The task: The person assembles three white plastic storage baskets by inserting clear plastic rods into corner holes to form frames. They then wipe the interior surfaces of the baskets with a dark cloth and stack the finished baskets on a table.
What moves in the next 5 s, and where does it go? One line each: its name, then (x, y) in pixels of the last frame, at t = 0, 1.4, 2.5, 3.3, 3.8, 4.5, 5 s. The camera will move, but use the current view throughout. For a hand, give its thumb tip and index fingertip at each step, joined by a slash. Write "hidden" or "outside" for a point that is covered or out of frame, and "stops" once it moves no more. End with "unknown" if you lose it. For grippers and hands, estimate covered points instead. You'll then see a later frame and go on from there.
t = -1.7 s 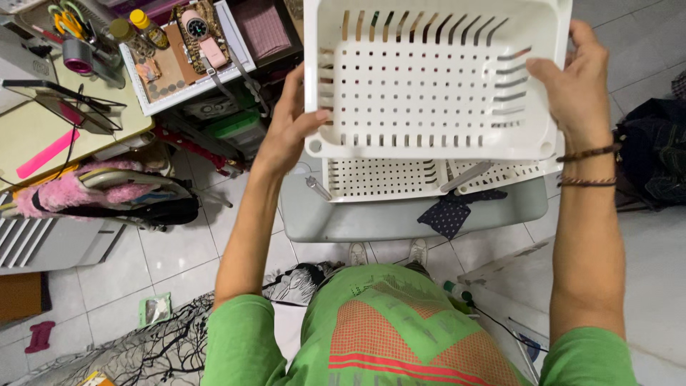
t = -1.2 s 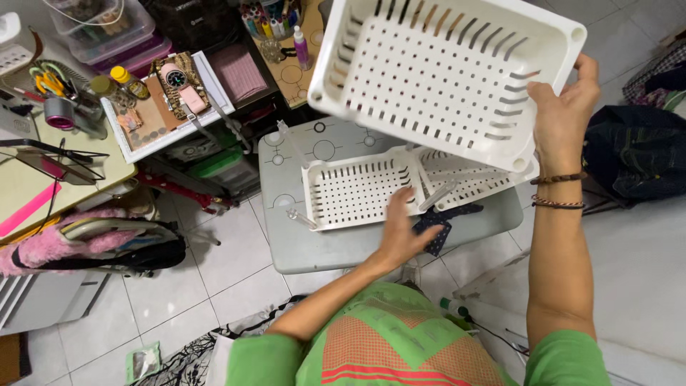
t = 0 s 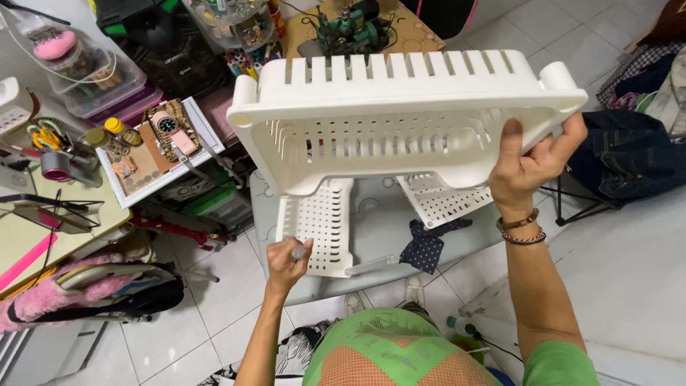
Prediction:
large white slotted basket with notched rim: (402, 123) (409, 223) (402, 242) (370, 265) stops
white slotted basket with four upright clear rods: (316, 225) (313, 210) stops
dark polka-dot cloth: (426, 247) (426, 247) (422, 242) (389, 269) (386, 265) (385, 274) (384, 278)
left hand: (311, 241)/(299, 255) (346, 264)/(328, 227) (353, 265)/(340, 238) (332, 292)/(312, 259) (335, 286)/(312, 256) stops
right hand: (510, 126)/(559, 107) (504, 199)/(498, 185) (429, 249)/(428, 243) (393, 277)/(391, 275) (391, 278)/(387, 275) (383, 280)/(388, 274) (384, 282)/(390, 276)

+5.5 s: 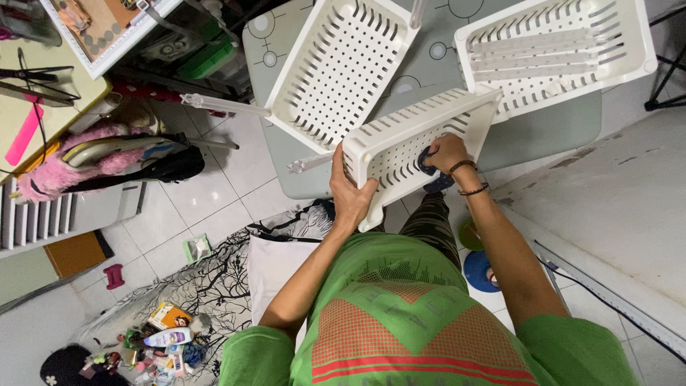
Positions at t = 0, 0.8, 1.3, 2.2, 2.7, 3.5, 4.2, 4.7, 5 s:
large white slotted basket with notched rim: (416, 150) (409, 157) (422, 153) (412, 155) (415, 163) (418, 170) (414, 169) (409, 170) (405, 173)
dark polka-dot cloth: (429, 164) (387, 191) (414, 172) (431, 178) (415, 170) (417, 186) (416, 183) (426, 190) (440, 181)
left hand: (372, 182)/(342, 142) (358, 183)/(326, 155) (353, 171)/(342, 152) (353, 188)/(332, 147) (354, 191)/(339, 153) (357, 197)/(342, 156) (355, 195)/(342, 153) (348, 196)/(331, 152) (345, 198)/(324, 155)
right hand: (424, 165)/(432, 157) (389, 194)/(385, 192) (383, 183)/(368, 164) (393, 198)/(387, 202) (353, 176)/(353, 164) (358, 190)/(352, 168) (354, 189)/(347, 182) (367, 178)/(365, 163) (395, 162)/(387, 148)

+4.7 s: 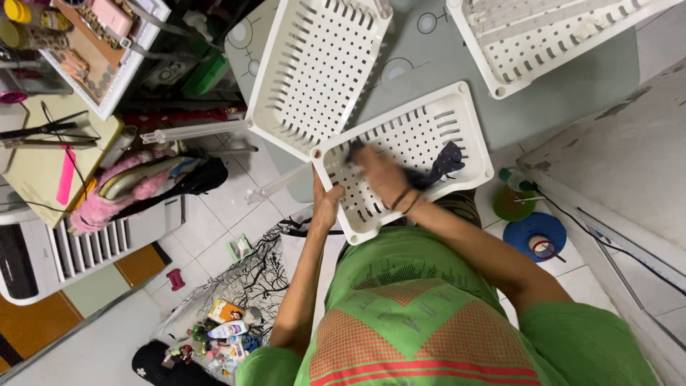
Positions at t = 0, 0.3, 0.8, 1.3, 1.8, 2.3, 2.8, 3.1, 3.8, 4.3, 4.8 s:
large white slotted basket with notched rim: (403, 157) (400, 160) (409, 165) (398, 169) (371, 146) (314, 102) (311, 66) (283, 73) outside (468, 64) (430, 105)
dark polka-dot cloth: (427, 174) (442, 162) (420, 173) (440, 169) (432, 137) (453, 111) (454, 121) (454, 121) (445, 117) (545, 78) (502, 81)
left hand: (341, 193)/(320, 149) (338, 195)/(314, 153) (346, 204)/(329, 148) (337, 200)/(313, 163) (336, 196)/(294, 138) (283, 198)/(187, 154) (221, 190)/(198, 145) (181, 198)/(188, 148) (313, 180)/(301, 140) (394, 196)/(347, 130) (387, 143)/(369, 117)
right hand: (363, 168)/(359, 154) (392, 148)/(381, 133) (353, 177)/(336, 166) (393, 163)/(381, 157) (468, 115)/(465, 111) (467, 96)/(466, 82) (524, 31)/(491, 22) (513, 75)/(472, 24) (445, 121)/(454, 110) (491, 85)/(506, 69) (467, 86)/(502, 70)

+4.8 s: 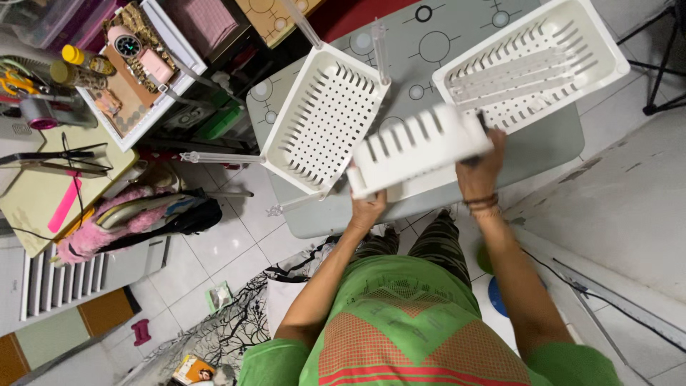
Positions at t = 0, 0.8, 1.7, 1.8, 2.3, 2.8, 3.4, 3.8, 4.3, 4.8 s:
large white slotted basket with notched rim: (420, 155) (411, 158) (376, 156) (374, 153) (379, 158) (390, 166) (418, 155) (405, 147) (410, 142) (395, 132)
dark polka-dot cloth: (479, 139) (415, 191) (405, 173) (393, 187) (419, 169) (431, 184) (432, 207) (432, 173) (404, 182) (444, 189)
left hand: (382, 186)/(367, 163) (386, 192)/(387, 190) (367, 193)/(368, 192) (368, 192)/(366, 187) (370, 194)/(371, 194) (376, 194)/(373, 186) (379, 193)/(373, 193) (379, 193)/(378, 198) (381, 193)/(378, 197) (371, 192)/(357, 173)
right hand: (451, 142)/(478, 132) (406, 198)/(406, 182) (397, 192)/(393, 173) (390, 198)/(384, 180) (403, 187)/(400, 172) (417, 187)/(413, 171) (433, 221)/(421, 208) (430, 182)/(426, 169) (408, 199)/(403, 179) (459, 201)/(460, 191)

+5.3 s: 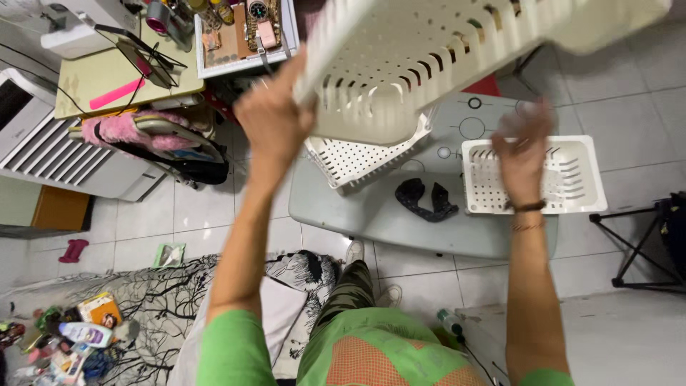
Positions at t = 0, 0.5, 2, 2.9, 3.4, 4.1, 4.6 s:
large white slotted basket with notched rim: (450, 48) (392, 69) (417, 80) (420, 80) (417, 85) (463, 92) (456, 96)
white slotted basket with four upright clear rods: (364, 152) (364, 152) (364, 152) (364, 152) (364, 152) (398, 167) (395, 163)
left hand: (307, 92)/(301, 59) (308, 80)/(303, 70) (338, 94)/(346, 85) (355, 75)/(351, 74) (357, 79)/(352, 75) (379, 126)/(378, 114) (378, 116)/(374, 120)
right hand: (492, 141)/(537, 105) (423, 99)/(446, 56) (382, 162)/(381, 145) (395, 158)/(389, 148) (400, 173)/(395, 146) (310, 70)/(320, 60) (304, 87)/(307, 70)

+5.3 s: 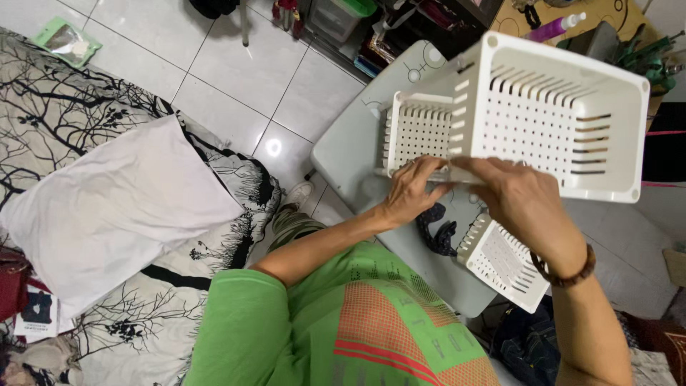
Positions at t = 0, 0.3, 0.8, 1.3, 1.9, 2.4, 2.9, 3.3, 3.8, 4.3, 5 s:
large white slotted basket with notched rim: (547, 123) (535, 143) (530, 154) (522, 130) (536, 120) (552, 103) (549, 107) (545, 110) (534, 120) (511, 107) (514, 112)
white slotted basket with four upright clear rods: (429, 136) (425, 158) (429, 179) (411, 163) (459, 170) (465, 149) (455, 142) (451, 141) (446, 136) (438, 137) (429, 129)
left hand: (451, 184)/(445, 164) (431, 172)/(434, 163) (438, 179)/(423, 162) (432, 171)/(421, 170) (423, 129)/(419, 132) (425, 114)/(418, 104) (513, 210)/(501, 201) (513, 206)/(508, 192) (508, 206)/(498, 197) (507, 207)/(493, 203) (452, 214)/(460, 193)
right hand: (467, 191)/(454, 159) (459, 181)/(449, 163) (448, 184)/(445, 134) (397, 132)/(412, 86) (622, 171)/(661, 146) (596, 176)/(630, 163) (588, 185)/(601, 167) (580, 187)/(589, 168) (573, 189)/(580, 173) (544, 163)/(583, 127) (606, 155)/(620, 135)

